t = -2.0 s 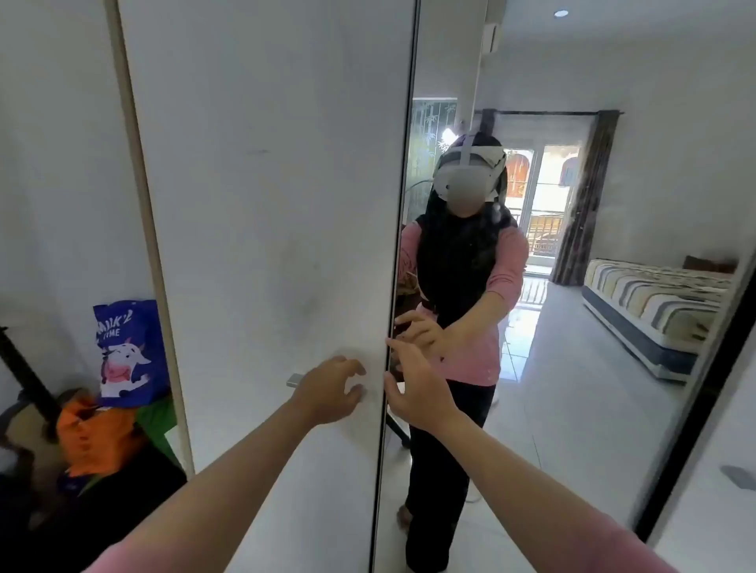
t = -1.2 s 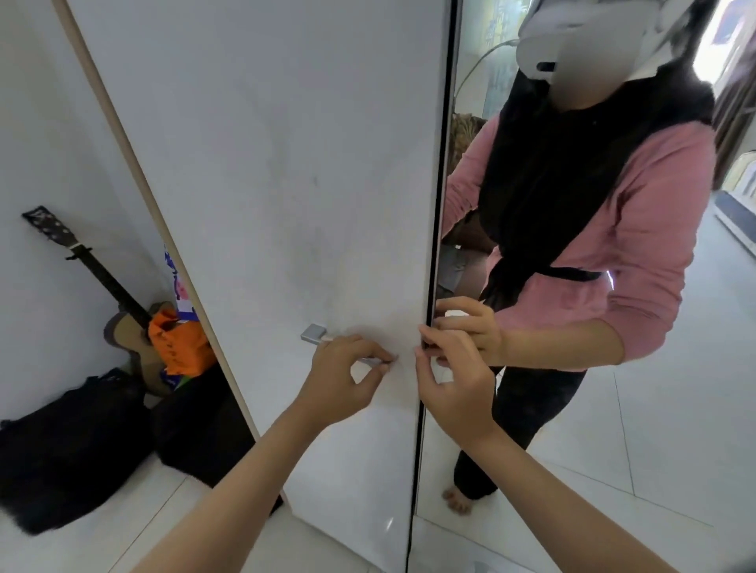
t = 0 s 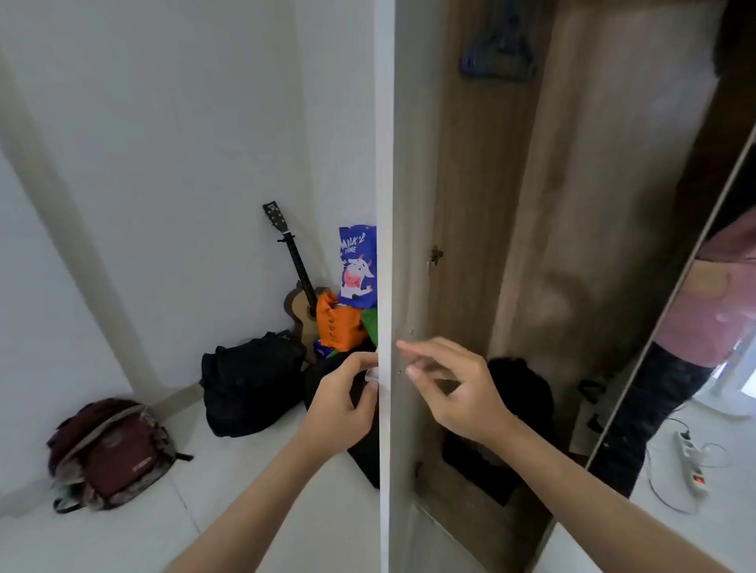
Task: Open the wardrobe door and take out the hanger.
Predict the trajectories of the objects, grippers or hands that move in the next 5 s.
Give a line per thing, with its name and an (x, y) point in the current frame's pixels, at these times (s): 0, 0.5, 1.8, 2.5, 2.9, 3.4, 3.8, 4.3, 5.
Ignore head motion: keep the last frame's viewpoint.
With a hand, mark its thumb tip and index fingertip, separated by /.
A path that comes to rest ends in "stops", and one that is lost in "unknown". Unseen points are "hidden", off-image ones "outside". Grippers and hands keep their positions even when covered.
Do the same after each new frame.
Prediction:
white wardrobe door: (408, 236) (344, 172) (304, 144) (270, 71) stops
blue plastic hanger: (501, 57) (501, 57) (501, 57) (501, 57) (505, 45) (514, 35) (522, 32) (475, 55) outside
left hand: (381, 379)/(388, 357) (265, 252)/(252, 209) (296, 192)/(284, 153) (469, 66)/(464, 44) (468, 60)/(469, 46) (468, 50)/(477, 37) (470, 43)/(482, 27) (419, 68)/(423, 23) unknown
right hand: (409, 366)/(398, 342) (293, 240)/(285, 201) (324, 179)/(322, 136) (499, 48)/(504, 24) (492, 46)/(493, 24) (504, 21)/(504, 4) (512, 16)/outside (445, 34)/(442, 14) unknown

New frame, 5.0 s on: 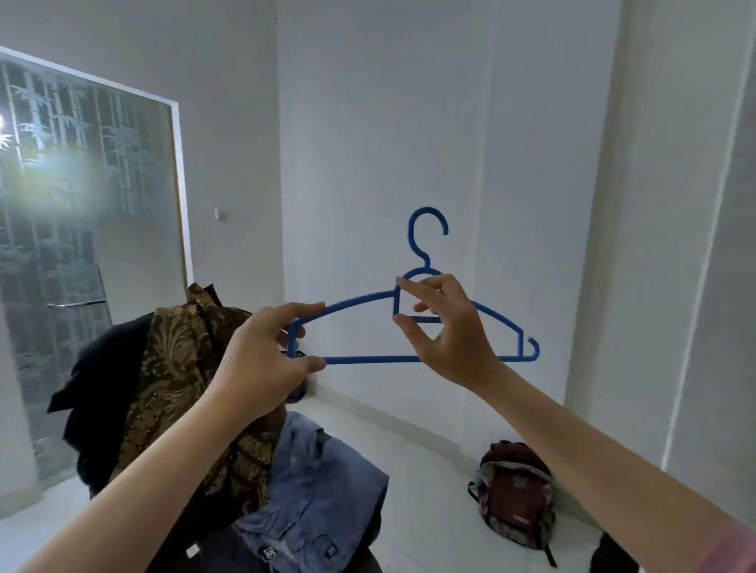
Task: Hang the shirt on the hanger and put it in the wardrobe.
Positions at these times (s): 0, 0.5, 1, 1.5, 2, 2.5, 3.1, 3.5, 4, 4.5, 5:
blue plastic hanger: (421, 321) (299, 310) (282, 315) (271, 306) (264, 320) (247, 313) (262, 315) (260, 316) (250, 315) (251, 323) (257, 328)
brown batik shirt: (195, 390) (195, 390) (195, 390) (195, 390) (201, 382) (200, 387) (211, 392) (218, 387) stops
left hand: (327, 359)/(327, 305) (227, 347)/(227, 311) (222, 347)/(223, 315) (191, 339)/(177, 324) (176, 350)/(172, 335) (179, 363)/(179, 352) (192, 386)/(198, 376) (186, 345)/(174, 331) (185, 355)/(180, 339) (178, 349)/(171, 338) (195, 316)/(191, 308)
right hand: (397, 315)/(400, 279) (328, 332)/(333, 288) (313, 336)/(311, 302) (298, 329)/(301, 297) (288, 340)/(293, 316) (267, 338)/(276, 312) (278, 338)/(288, 312) (279, 339)/(287, 314) (271, 337)/(278, 314) (268, 348)/(277, 323) (279, 348)/(283, 325)

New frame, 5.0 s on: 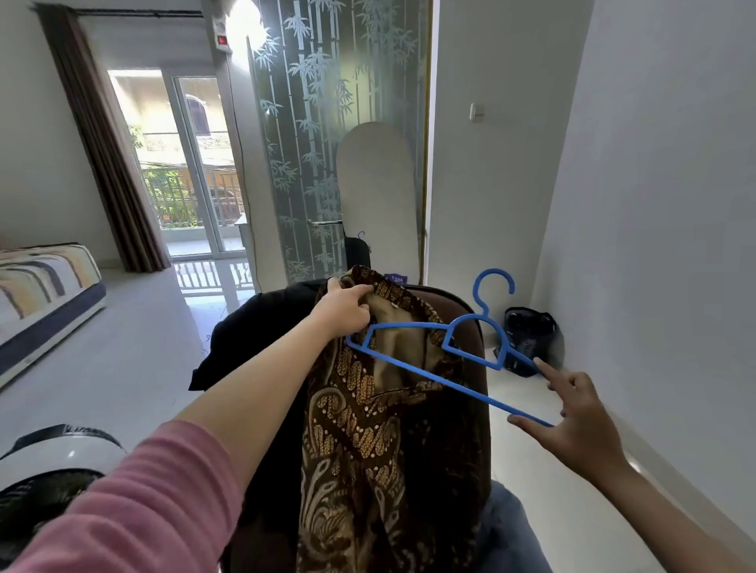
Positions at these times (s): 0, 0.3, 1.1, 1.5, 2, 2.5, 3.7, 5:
blue plastic hanger: (470, 358) (496, 355) (407, 337) (403, 297) (383, 292) (391, 275) (360, 280) (429, 329)
brown batik shirt: (384, 431) (385, 431) (364, 452) (323, 453) (307, 440) (301, 442) (325, 455) (391, 488)
left hand: (367, 302)/(370, 282) (359, 289)/(354, 291) (362, 300)/(375, 285) (379, 282)/(399, 258) (326, 270)/(356, 239) (314, 242)/(349, 224) (268, 268)/(322, 231) (267, 305)/(289, 294)
right hand: (510, 426)/(533, 361) (533, 429)/(562, 363) (452, 414)/(487, 339) (436, 374)/(486, 299) (442, 366)/(483, 278) (419, 436)/(424, 407) (493, 411)/(489, 338) (484, 268)/(484, 257)

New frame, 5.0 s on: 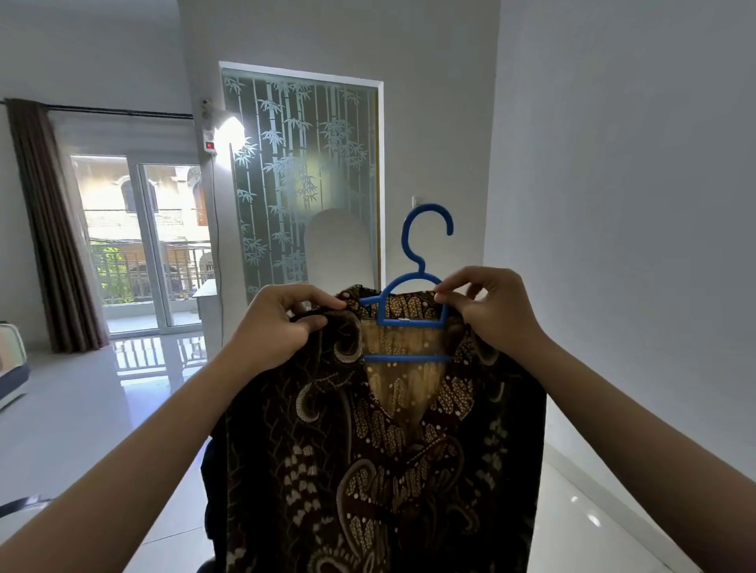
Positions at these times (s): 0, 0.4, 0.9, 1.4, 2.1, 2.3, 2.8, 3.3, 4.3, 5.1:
blue plastic hanger: (412, 324) (453, 345) (568, 429) hidden hidden hidden hidden hidden hidden hidden
brown batik shirt: (390, 449) (411, 462) (481, 564) outside hidden hidden hidden hidden hidden hidden
left hand: (324, 318)/(347, 305) (360, 339)/(380, 324) (434, 396)/(455, 386) outside unknown
right hand: (435, 294)/(435, 288) (422, 353)/(421, 310) (515, 422)/(520, 365) unknown

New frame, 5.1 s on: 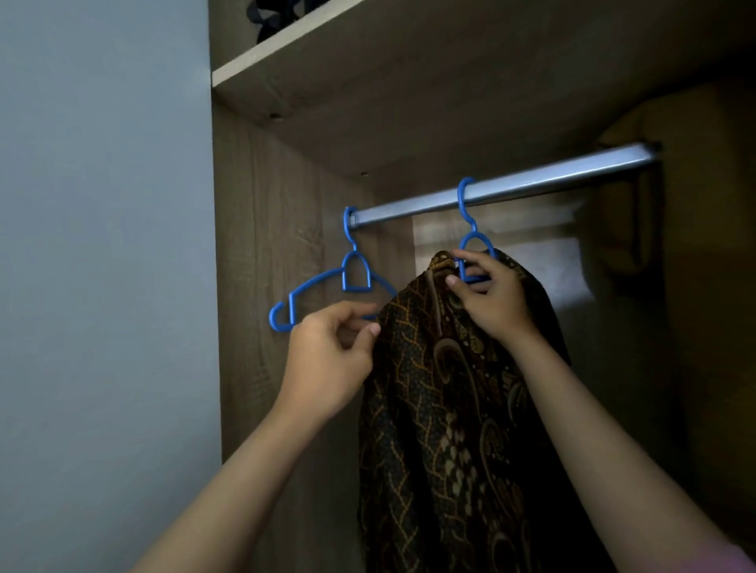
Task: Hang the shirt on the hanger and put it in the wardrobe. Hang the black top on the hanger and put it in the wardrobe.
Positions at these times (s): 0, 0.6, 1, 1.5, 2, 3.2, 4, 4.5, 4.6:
blue plastic hanger: (357, 289) (357, 289) (356, 287) (329, 258) (157, 287) hidden hidden hidden hidden
brown batik shirt: (472, 431) (450, 422) (450, 422) (450, 422) (450, 422) hidden hidden hidden hidden
left hand: (373, 323)/(382, 307) (298, 328)/(283, 298) (288, 315)/(294, 293) (246, 297)/(257, 273) outside unknown
right hand: (447, 277)/(448, 252) (347, 264)/(340, 253) (346, 272)/(340, 267) (317, 239)/(313, 230) (150, 265)/(143, 235) unknown

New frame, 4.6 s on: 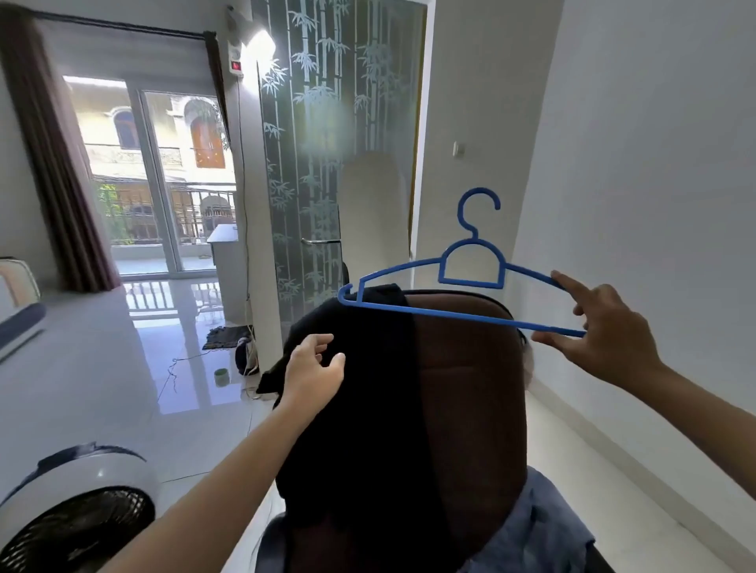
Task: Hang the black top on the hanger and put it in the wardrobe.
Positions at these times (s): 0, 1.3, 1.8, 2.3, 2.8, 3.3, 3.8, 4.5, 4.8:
blue plastic hanger: (470, 284) (461, 334) (461, 348) (477, 343) (517, 321) (561, 297) (559, 299) (540, 319) (533, 316)
black top: (348, 413) (351, 456) (350, 461) (336, 464) (375, 475) (420, 452) (434, 434) (423, 449) (422, 453)
left hand: (341, 352)/(333, 335) (366, 403)/(365, 383) (320, 366)/(325, 346) (319, 351)/(336, 328) (339, 330)/(373, 305) (404, 273)/(435, 249) (487, 252)/(509, 229) (488, 272)/(501, 256) (481, 284)/(486, 270)
right hand: (532, 340)/(552, 276) (518, 379)/(523, 324) (516, 391)/(522, 337) (532, 383)/(537, 334) (576, 377)/(595, 313) (619, 365)/(652, 298) (614, 368)/(647, 296) (575, 372)/(608, 303) (560, 363)/(603, 299)

